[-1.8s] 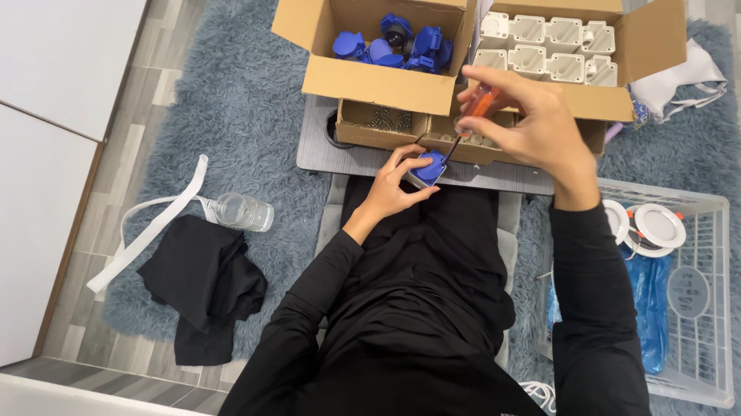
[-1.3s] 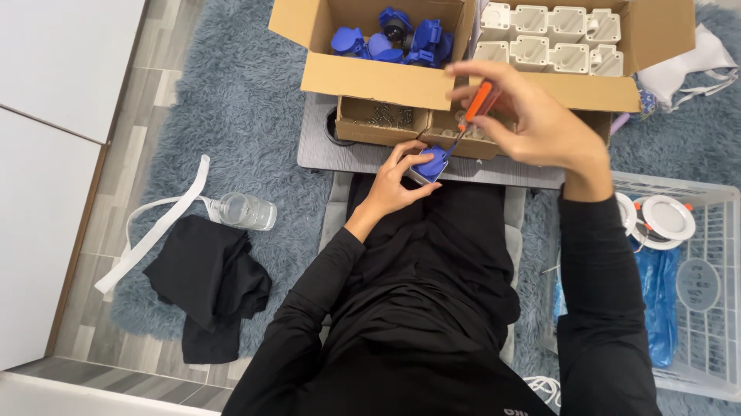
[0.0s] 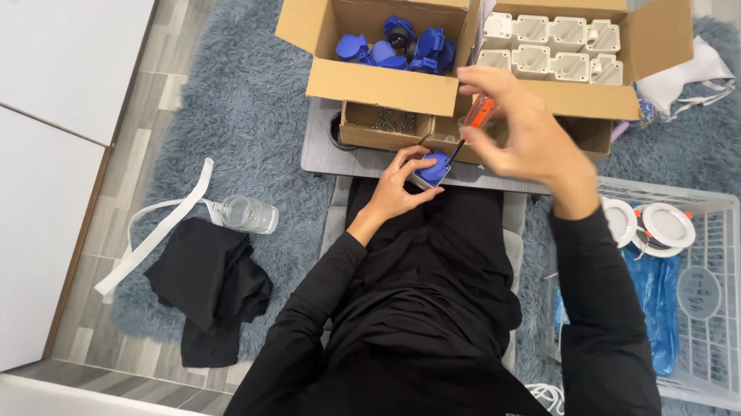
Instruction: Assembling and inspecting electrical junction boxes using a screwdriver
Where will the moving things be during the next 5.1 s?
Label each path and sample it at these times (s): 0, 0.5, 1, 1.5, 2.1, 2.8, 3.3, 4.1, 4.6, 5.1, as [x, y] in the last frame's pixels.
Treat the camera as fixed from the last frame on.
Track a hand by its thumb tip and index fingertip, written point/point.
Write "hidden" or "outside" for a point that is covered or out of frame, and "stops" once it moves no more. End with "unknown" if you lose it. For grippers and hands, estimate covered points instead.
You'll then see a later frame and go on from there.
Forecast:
orange-handled screwdriver: [470, 125] [476, 127] [453, 116] [445, 121] [475, 112] [503, 106] [511, 107] [519, 108] [529, 126] [508, 124]
left hand: [439, 190]/[434, 162] [438, 192]/[433, 163] [434, 190]/[430, 163] [441, 192]/[422, 160] [403, 126]/[398, 105] [400, 123]/[402, 109] [395, 123]/[397, 111] [391, 124]/[396, 114] [435, 191]/[440, 151] [437, 188]/[444, 156]
right hand: [471, 135]/[462, 72] [464, 124]/[483, 75] [460, 116]/[485, 97] [451, 124]/[469, 108] [498, 106]/[522, 89] [540, 101]/[568, 88] [559, 101]/[586, 87] [563, 103]/[602, 79] [550, 101]/[603, 60] [520, 112]/[549, 72]

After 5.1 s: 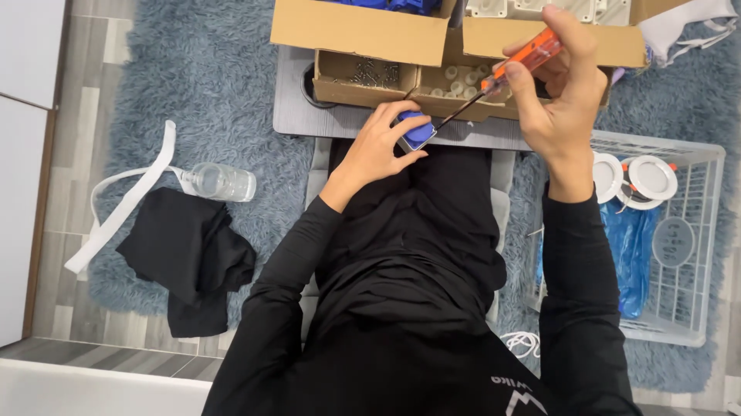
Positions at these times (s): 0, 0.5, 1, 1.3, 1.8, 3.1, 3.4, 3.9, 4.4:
orange-handled screwdriver: [499, 79] [495, 70] [478, 73] [469, 70] [465, 73] [465, 69] [461, 77] [459, 77] [455, 79]
left hand: [421, 154]/[427, 118] [421, 147]/[424, 114] [424, 146]/[426, 110] [423, 143]/[422, 108] [424, 138]/[423, 104] stops
right hand: [511, 65]/[548, 13] [501, 60]/[535, 2] [487, 67]/outside [464, 72]/outside [472, 76]/outside [442, 52]/outside [487, 75]/outside [440, 54]/outside [453, 78]/[460, 2]

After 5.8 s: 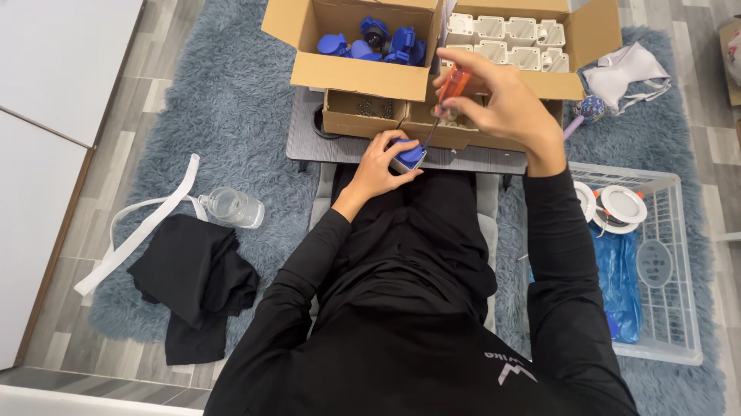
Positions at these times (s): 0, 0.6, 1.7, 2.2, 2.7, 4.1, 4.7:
orange-handled screwdriver: [442, 106] [444, 110] [442, 112] [429, 101] [411, 120] [449, 113] [456, 113]
left hand: [418, 171]/[416, 142] [418, 173]/[416, 145] [418, 177]/[415, 150] [420, 179]/[416, 150] [423, 180]/[413, 151] [375, 124]/[373, 114] [377, 127]/[380, 115]
right hand: [447, 108]/[437, 52] [454, 111]/[437, 56] [430, 105]/[450, 59] [433, 103]/[459, 78] [409, 122]/[425, 102] [471, 111]/[498, 100] [477, 110]/[508, 96]

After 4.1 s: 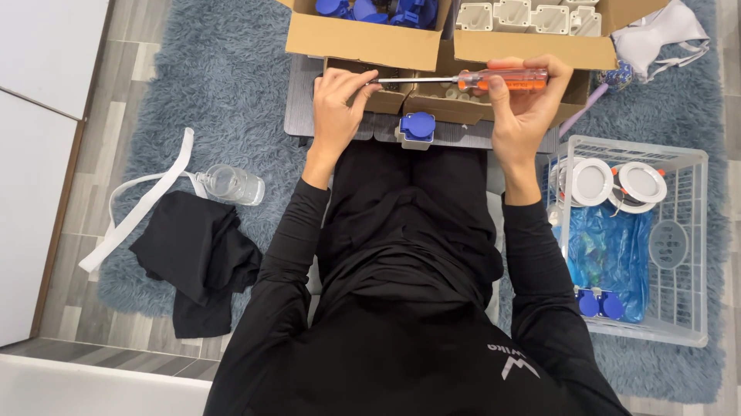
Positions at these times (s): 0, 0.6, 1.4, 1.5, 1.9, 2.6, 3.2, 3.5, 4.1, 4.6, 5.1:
orange-handled screwdriver: [467, 80] [476, 83] [442, 101] [430, 107] [392, 95] [414, 94] [417, 99] [420, 90] stops
left hand: [379, 87]/[377, 74] [381, 92]/[385, 78] [435, 129]/[439, 83] [427, 128]/[432, 76] [405, 105]/[370, 61] [443, 92]/[434, 63] [427, 83]/[439, 56] [445, 97]/[442, 59] [429, 85]/[441, 56] stops
right hand: [493, 78]/[528, 66] [501, 80]/[542, 65] [427, 108]/[457, 61] [438, 112]/[464, 60] [423, 152]/[432, 125] [409, 163]/[418, 137] stops

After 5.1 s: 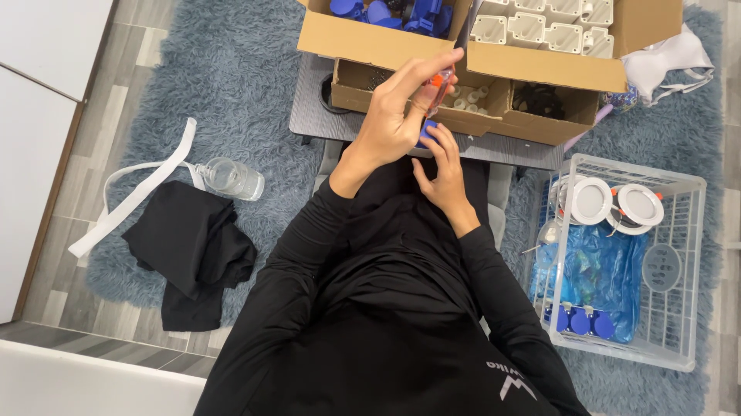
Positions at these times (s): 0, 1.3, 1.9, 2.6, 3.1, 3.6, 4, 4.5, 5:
orange-handled screwdriver: [437, 92] [437, 92] [435, 91] [439, 94] [443, 100] [439, 101] [437, 97] [361, 81] [355, 72]
left hand: [441, 88]/[457, 56] [443, 96]/[456, 60] [445, 99]/[454, 64] [442, 96]/[457, 63] [447, 105]/[463, 74] [457, 115]/[460, 66] [444, 113]/[455, 59] [377, 81]/[340, 47] [371, 74]/[335, 49]
right hand: [415, 162]/[421, 136] [415, 162]/[421, 138] [415, 162]/[422, 137] [415, 162]/[423, 138] [415, 162]/[424, 138] [417, 164]/[425, 139] [416, 163]/[423, 139] [425, 161]/[450, 131] [423, 161]/[437, 135]

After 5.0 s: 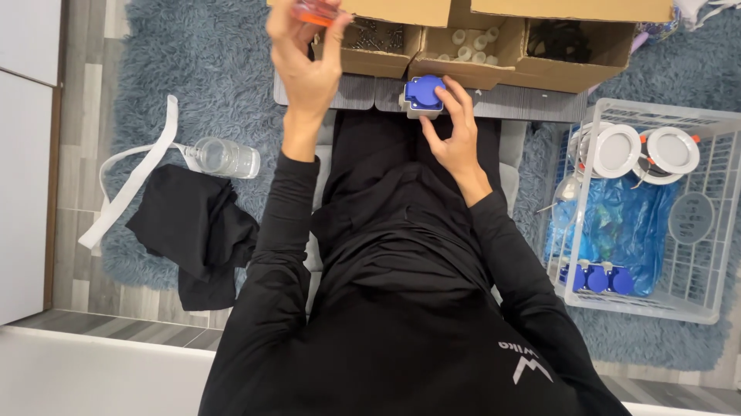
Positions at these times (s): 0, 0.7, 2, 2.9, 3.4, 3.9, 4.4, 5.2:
orange-handled screwdriver: [331, 20] [326, 21] [332, 91] [309, 86] [317, 87] stops
left hand: [351, 20]/outside [340, 19]/[303, 3] [333, 89]/[235, 63] [305, 77]/[194, 61] [317, 83]/[225, 59] [307, 82]/[215, 56] [307, 87]/[213, 60] [310, 80]/[214, 50]
right hand: [423, 119]/[438, 87] [424, 117]/[439, 85] [425, 96]/[424, 70] [459, 99]/[465, 80] [426, 98]/[415, 86] [439, 90]/[426, 74] [440, 94]/[440, 84] [431, 98]/[438, 89]

